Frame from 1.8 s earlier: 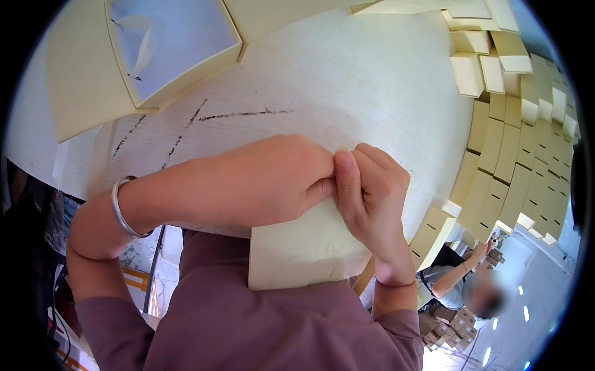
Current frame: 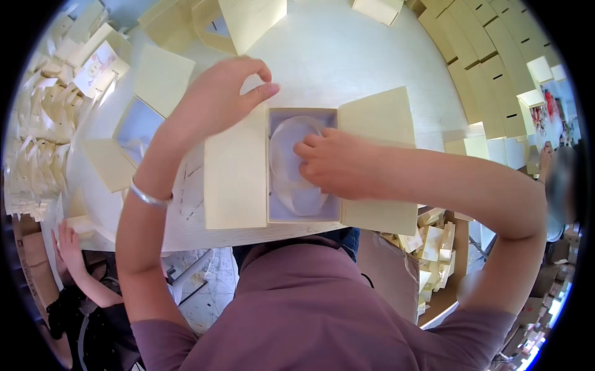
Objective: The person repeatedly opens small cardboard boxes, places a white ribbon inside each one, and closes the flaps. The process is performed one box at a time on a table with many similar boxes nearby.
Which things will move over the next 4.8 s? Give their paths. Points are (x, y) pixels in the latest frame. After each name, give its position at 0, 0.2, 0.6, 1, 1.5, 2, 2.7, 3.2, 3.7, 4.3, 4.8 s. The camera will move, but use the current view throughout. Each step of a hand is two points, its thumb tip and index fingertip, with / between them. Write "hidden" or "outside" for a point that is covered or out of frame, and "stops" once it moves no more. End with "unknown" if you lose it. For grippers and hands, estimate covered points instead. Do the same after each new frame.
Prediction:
cream cardboard gift box: (302, 167) (302, 167) (302, 167) (302, 167) (308, 169) (312, 166) (315, 166) (315, 166) (315, 166) (315, 166) (314, 158)
white satin ribbon: (296, 167) (297, 171) (304, 133) (417, 143) (335, 174) (321, 183) (336, 129) (354, 77) (275, 70) (274, 127) (330, 113)
left hand: (270, 91)/(261, 89) (298, 110)/(293, 84) (301, 111)/(306, 109) (214, 136)/(201, 99) (236, 161)/(238, 141) (238, 156)/(244, 139) (135, 165)/(136, 165) (139, 168)/(134, 153) (305, 132)/(295, 102) (249, 122)/(265, 134) (256, 202)/(254, 186)
right hand: (331, 183)/(318, 169) (300, 173)/(296, 162) (483, 57)/(446, 19) unknown

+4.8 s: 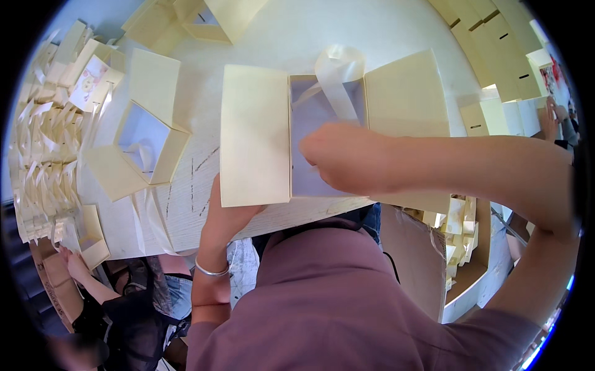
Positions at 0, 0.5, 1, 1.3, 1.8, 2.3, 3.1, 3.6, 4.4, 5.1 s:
cream cardboard gift box: (325, 135) (324, 137) (320, 131) (324, 131) (166, 158) (132, 138) stops
white satin ribbon: (335, 83) (331, 84) (320, 81) (190, 215) (161, 227) (138, 227) (139, 217) stops
cream cardboard gift box: hidden hidden hidden hidden outside hidden (357, 63) (305, 131) (315, 110) (333, 108)
left hand: (269, 188)/(264, 171) (276, 195)/(275, 178) (222, 167)/(217, 157) (108, 240)/(107, 229) (118, 254)/(121, 251) (134, 278)/(123, 279) outside outside (270, 115)/(277, 94) (258, 161)/(263, 143)
right hand: (325, 161)/(326, 163) (313, 160)/(313, 165) (307, 185)/(302, 163) (369, 192)/(364, 180) (213, 176)/(217, 160) unknown

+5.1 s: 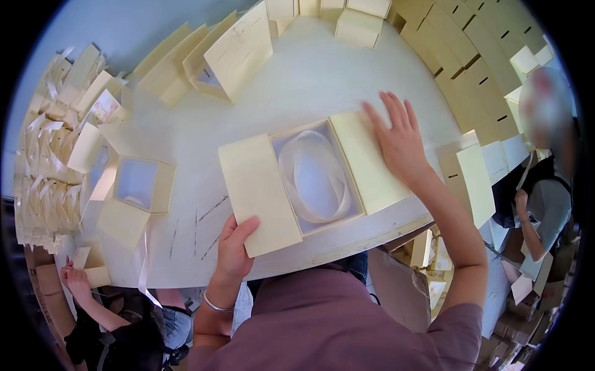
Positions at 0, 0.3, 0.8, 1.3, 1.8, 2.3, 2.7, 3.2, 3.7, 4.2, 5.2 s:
white satin ribbon: (314, 176) (313, 181) (358, 177) (359, 193) (359, 201) (360, 201) (359, 198) (358, 198) (359, 199) (365, 214) (393, 157)
left hand: (252, 220)/(256, 203) (272, 223)/(273, 204) (279, 222)/(282, 204) (277, 220)/(277, 199) (261, 232)/(261, 205) (262, 234)/(263, 209) (224, 207)/(246, 193) (268, 178)/(270, 170) (265, 175)/(265, 166) (222, 186)/(223, 188) (258, 186)/(261, 189)
right hand: (373, 127)/(366, 112) (330, 161)/(329, 156) (419, 73)/(415, 93) unknown

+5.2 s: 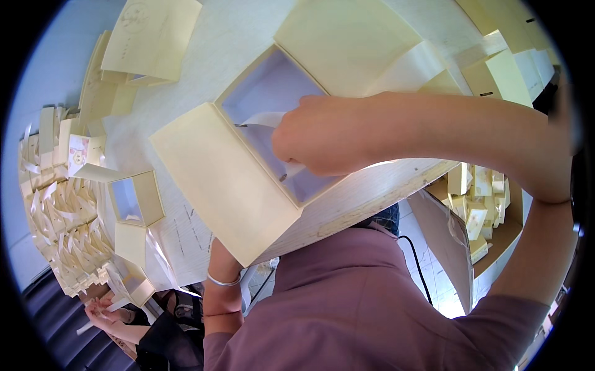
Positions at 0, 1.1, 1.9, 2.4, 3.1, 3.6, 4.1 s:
cream cardboard gift box: (284, 128) (282, 127) (282, 127) (282, 126) (282, 128) (290, 117) (255, 131)
white satin ribbon: (400, 79) (407, 76) (410, 77) (409, 77) (414, 80) (358, 124) (293, 99)
left hand: (235, 158)/(240, 160) (237, 158)/(244, 160) (239, 158)/(246, 161) (241, 159)/(248, 162) (239, 157)/(245, 159) (167, 186)/(173, 187) (219, 179)/(185, 146)
right hand: (318, 151)/(322, 155) (302, 156)/(313, 160) (310, 153)/(312, 158) (313, 157)/(317, 160) (308, 162)/(309, 166) (312, 230)/(281, 223) (335, 161)/(318, 140)

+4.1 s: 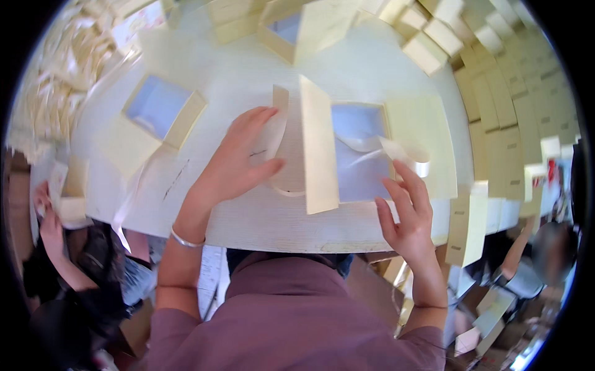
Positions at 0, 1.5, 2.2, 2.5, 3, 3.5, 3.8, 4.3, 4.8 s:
cream cardboard gift box: (358, 151) (354, 150) (153, 121) (132, 108) stops
white satin ribbon: (358, 148) (310, 142) (149, 195) (141, 173) stops
cream cardboard gift box: hidden outside outside outside outside outside outside (433, 85) (317, 145)
left hand: (279, 159)/(275, 114) (295, 170)/(297, 140) (157, 239)/(151, 229) (194, 230)/(176, 214) (242, 215)/(232, 202) (240, 213)/(232, 203) (237, 210)/(231, 201) (230, 220)/(226, 209) (270, 184)/(272, 132)
right hand: (378, 199)/(384, 182) (344, 205)/(359, 179) (204, 164)/(195, 132) (362, 57)/(377, 43) outside outside outside (477, 94)/(464, 92) (355, 162)/(352, 126)

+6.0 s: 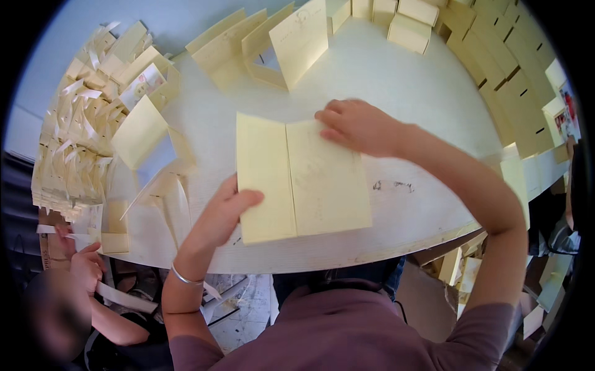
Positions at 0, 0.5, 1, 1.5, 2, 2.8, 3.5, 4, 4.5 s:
cream cardboard gift box: (311, 178) (327, 180) (335, 181) (339, 185) (340, 178) (340, 178) (340, 178) (338, 179) (340, 174)
white satin ribbon: hidden (333, 184) (333, 184) (337, 174) (391, 110) (341, 71) (361, 199) (358, 210) (361, 211)
left hand: (262, 193)/(271, 175) (265, 216)/(274, 196) (268, 209)/(277, 190) (261, 197)/(248, 160) (350, 107)/(349, 78) (327, 79)/(297, 111) (251, 123)/(244, 103) (289, 172)/(289, 156) (296, 174)/(295, 160)
right hand: (323, 133)/(319, 121) (341, 99)/(325, 87) (379, 138)/(354, 126) (341, 124)/(334, 121) (397, 36)/(361, 42) unknown

